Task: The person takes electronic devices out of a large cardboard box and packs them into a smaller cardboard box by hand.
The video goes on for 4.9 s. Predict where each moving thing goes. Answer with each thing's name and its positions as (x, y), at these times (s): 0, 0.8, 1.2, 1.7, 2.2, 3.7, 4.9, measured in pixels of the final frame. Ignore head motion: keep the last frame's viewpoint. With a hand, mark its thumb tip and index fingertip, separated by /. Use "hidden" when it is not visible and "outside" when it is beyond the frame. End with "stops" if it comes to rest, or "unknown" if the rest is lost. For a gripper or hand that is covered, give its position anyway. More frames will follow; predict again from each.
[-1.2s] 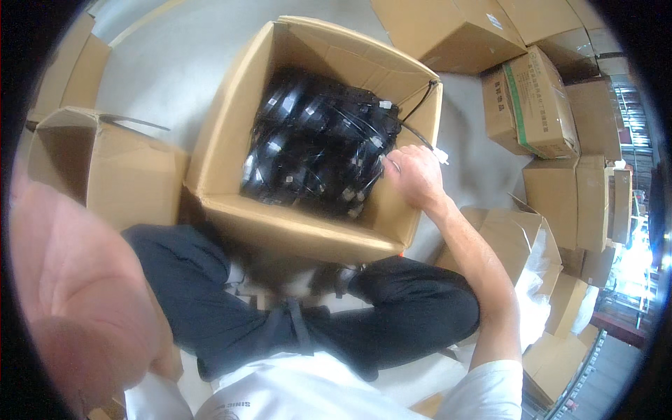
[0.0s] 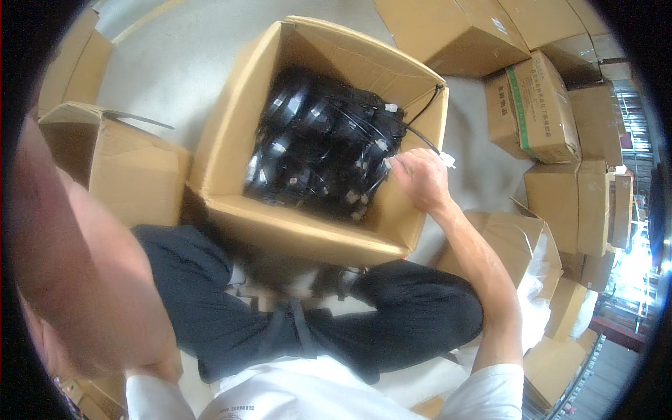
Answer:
right hand: (395, 163)/(400, 165) (395, 163)/(400, 165) (395, 164)/(400, 166) (394, 164)/(398, 165) (394, 165)/(398, 166) (326, 203)/(328, 201) (311, 145)/(310, 138)

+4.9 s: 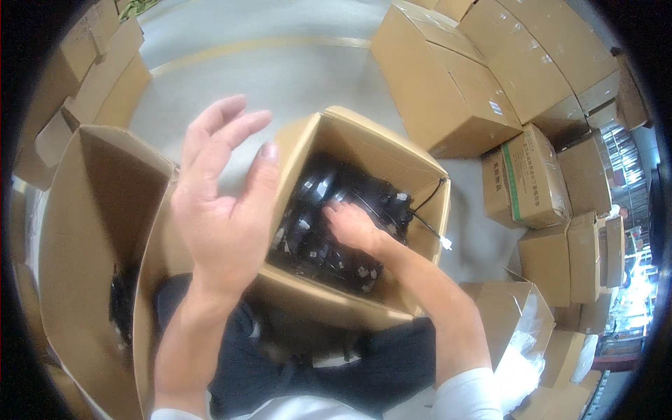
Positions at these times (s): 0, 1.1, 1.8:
left hand: (264, 149)/(263, 118) (263, 161)/(263, 131) (256, 161)/(256, 131)
right hand: (335, 225)/(333, 218) (316, 213)/(316, 205) (345, 221)/(345, 217)

